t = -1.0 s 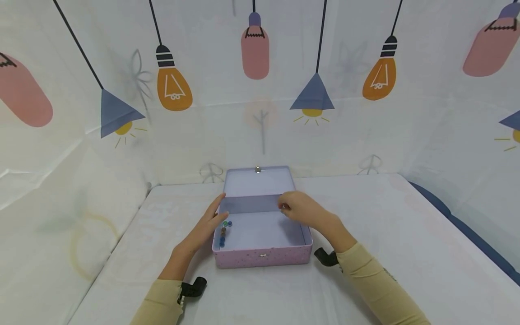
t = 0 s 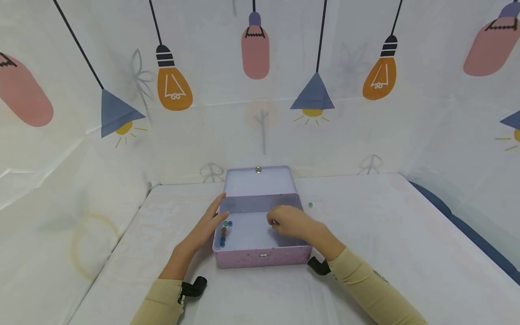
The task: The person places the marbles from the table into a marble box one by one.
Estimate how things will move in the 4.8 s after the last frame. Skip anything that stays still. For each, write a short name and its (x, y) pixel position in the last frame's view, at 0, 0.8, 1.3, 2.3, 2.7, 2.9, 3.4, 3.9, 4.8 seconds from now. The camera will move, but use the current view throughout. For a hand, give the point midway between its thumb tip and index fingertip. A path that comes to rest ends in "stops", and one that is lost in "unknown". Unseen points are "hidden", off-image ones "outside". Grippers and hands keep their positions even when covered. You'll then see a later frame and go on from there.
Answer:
teal glass marble: (273, 223) (281, 229) (232, 242) stops
dark blue glass marble: hidden hidden hidden hidden hidden hidden (313, 199) (306, 193) (276, 223)
right hand: (273, 229) (273, 233) (279, 213) (309, 217) (307, 217) (308, 217) (314, 202) (302, 198) (277, 230)

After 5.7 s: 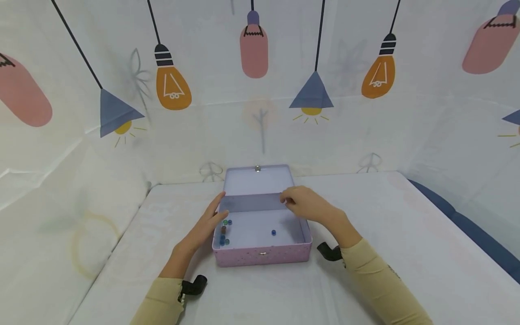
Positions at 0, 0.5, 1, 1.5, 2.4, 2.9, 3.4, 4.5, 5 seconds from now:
gray-green glass marble: hidden hidden hidden hidden hidden hidden (305, 197) (274, 221) (274, 231)
right hand: (286, 205) (308, 202) (306, 216) (306, 222) (306, 220) (313, 209) (309, 202) (277, 226) (279, 236)

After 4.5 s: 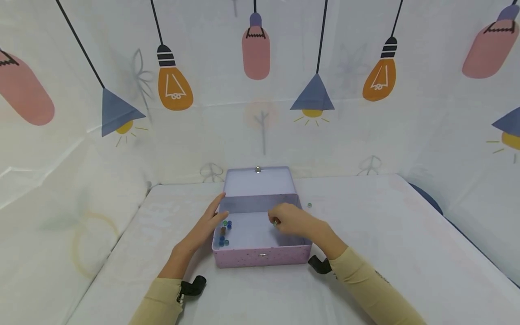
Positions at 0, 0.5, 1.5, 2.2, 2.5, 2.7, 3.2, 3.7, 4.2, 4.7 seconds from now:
gray-green glass marble: (275, 222) (275, 232) (231, 232) stops
pale green glass marble: (310, 205) (310, 205) (310, 205) (310, 205) (310, 205) (310, 205) (310, 205) (310, 205) (308, 196) (295, 192)
right hand: (277, 227) (279, 237) (292, 202) (316, 197) (319, 203) (318, 206) (312, 206) (313, 211) (308, 198) (294, 195)

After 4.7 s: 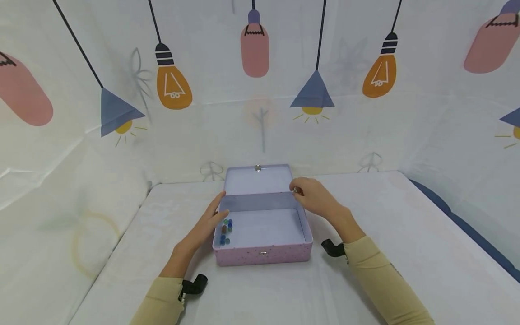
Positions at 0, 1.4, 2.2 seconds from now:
pale green glass marble: (295, 190) (272, 225) (268, 236)
right hand: (294, 193) (273, 232) (285, 211)

